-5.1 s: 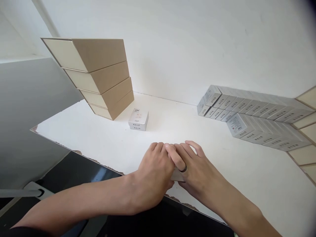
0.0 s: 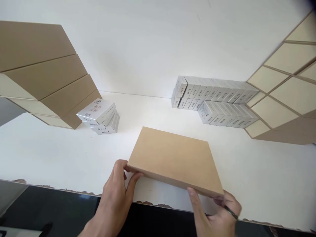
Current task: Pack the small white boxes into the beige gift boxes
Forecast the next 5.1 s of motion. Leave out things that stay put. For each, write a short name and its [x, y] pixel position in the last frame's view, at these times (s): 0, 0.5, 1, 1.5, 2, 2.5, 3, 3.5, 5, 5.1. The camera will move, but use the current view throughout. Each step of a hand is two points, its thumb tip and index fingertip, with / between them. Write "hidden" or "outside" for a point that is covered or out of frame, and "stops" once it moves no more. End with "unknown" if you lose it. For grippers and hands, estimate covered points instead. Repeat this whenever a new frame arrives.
beige gift box: [174, 160] [187, 167] [183, 154] [177, 155] stops
small white box: [96, 110] [96, 110] [96, 110] [100, 112] [186, 168] [167, 159] [151, 168] hidden hidden hidden
small white box: [100, 121] [100, 121] [100, 121] [105, 120] [197, 202] [250, 188] [165, 152] [158, 159] [165, 165] [165, 165]
small white box: [104, 126] [104, 126] [104, 126] [104, 126] [104, 126] [104, 126] [104, 126] [104, 126] [104, 119] [109, 120]
small white box: [107, 131] [107, 131] [107, 131] [107, 131] [107, 131] [107, 131] [107, 131] [107, 131] [115, 124] [120, 126]
left hand: [136, 169]/[130, 170] [148, 186]/[138, 193] [101, 116]/[83, 106] [108, 121]/[96, 98] [176, 210]/[183, 145] [166, 183]/[169, 151] [147, 186]/[149, 136] [149, 180]/[152, 135] [108, 130]/[94, 121] [110, 133]/[102, 120]

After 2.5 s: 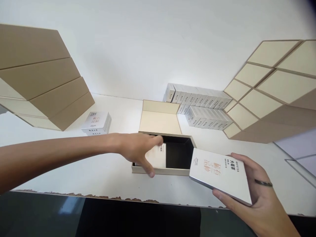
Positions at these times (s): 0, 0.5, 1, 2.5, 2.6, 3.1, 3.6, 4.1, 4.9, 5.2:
small white box: [156, 155] [140, 162] hidden hidden hidden hidden hidden hidden hidden hidden
small white box: [220, 174] [154, 149] [148, 155] [152, 157] stops
small white box: [97, 122] [97, 122] [97, 122] [96, 121] [101, 121] [161, 145] [187, 151] hidden hidden hidden
small white box: [99, 132] [99, 132] [99, 132] [107, 126] [112, 127] [190, 165] [240, 163] [183, 154] [176, 161] [176, 161]
left hand: [154, 176]/[158, 149] [137, 177]/[140, 135] [139, 175]/[143, 135] [101, 130]/[86, 121] [103, 133]/[95, 121] [155, 170]/[159, 144] [179, 169]/[182, 142] [169, 168]/[164, 150] [156, 176]/[160, 153] [158, 179]/[160, 153]
right hand: [215, 185]/[230, 157] [163, 159]/[164, 134] [158, 152]/[158, 142] [155, 165]/[162, 136] [163, 155]/[167, 132] [196, 175]/[196, 135] [244, 171]/[259, 145] [193, 158]/[185, 145] [171, 177]/[171, 159] [172, 178]/[170, 163]

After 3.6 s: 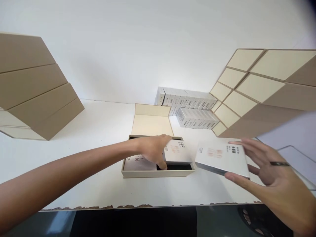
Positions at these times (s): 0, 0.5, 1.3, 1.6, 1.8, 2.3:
small white box: [222, 159] [173, 155] [167, 162] [167, 162] [167, 162] [167, 159]
left hand: [169, 170]/[172, 143] [158, 170]/[154, 152] [147, 179]/[151, 156] [149, 182]/[151, 156] [154, 163]/[150, 146] [139, 118]/[135, 115]
right hand: [225, 166]/[237, 140] [181, 157]/[175, 146] [162, 179]/[162, 161] [163, 179]/[162, 164] [162, 179]/[162, 168] [164, 180]/[164, 172]

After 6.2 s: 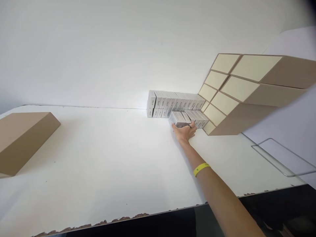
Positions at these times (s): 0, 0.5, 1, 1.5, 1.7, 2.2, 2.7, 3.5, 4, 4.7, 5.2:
stack of small white boxes: [179, 119] [169, 129] [170, 128] [169, 135] [169, 137] [156, 152] [153, 153] [154, 156] [123, 159] [122, 170] [135, 163]
small white box: [187, 118] [183, 123] [181, 124] [189, 118] [186, 117] [176, 132] [156, 137] [156, 140] [130, 140] [126, 145] [137, 141]
right hand: [179, 122]/[188, 120] [165, 133]/[185, 123] [179, 120]/[178, 120] [183, 117]/[186, 117] [182, 119]/[186, 116] [181, 130]/[181, 127] [173, 136]/[161, 131] [154, 177]/[167, 134] [126, 173]/[140, 131] [128, 193]/[120, 139] [134, 186]/[145, 136]

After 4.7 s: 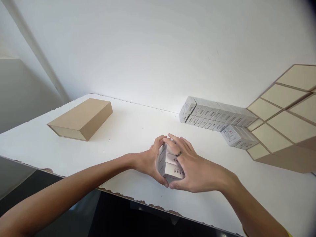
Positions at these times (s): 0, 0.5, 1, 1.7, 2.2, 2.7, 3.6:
stack of small white boxes: [170, 165] [177, 162] [164, 148] [143, 122] [144, 123] [148, 125] [147, 126]
small white box: [169, 144] [176, 143] [166, 131] [142, 136] [144, 138] [146, 138] [144, 140]
left hand: [165, 189]/[169, 135] [168, 183]/[178, 140] [157, 165]/[167, 134] [125, 126]/[138, 117] [137, 112]/[138, 115] unknown
right hand: [172, 186]/[166, 136] [174, 184]/[185, 140] [164, 166]/[172, 129] [151, 128]/[141, 123] [156, 124]/[158, 118] [159, 116]/[147, 122] [152, 118]/[145, 126]

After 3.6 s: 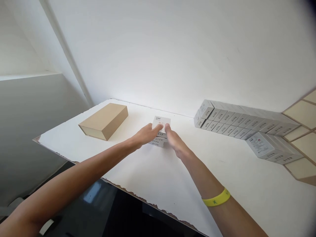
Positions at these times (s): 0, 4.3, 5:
stack of small white boxes: [160, 130] [145, 125] [145, 125]
small white box: [157, 144] [145, 139] [145, 139]
left hand: [163, 124]/[161, 131] [170, 194]/[165, 183] [167, 188]/[164, 194]
right hand: [166, 122]/[158, 130] [249, 195]/[254, 199] [223, 212]/[249, 221]

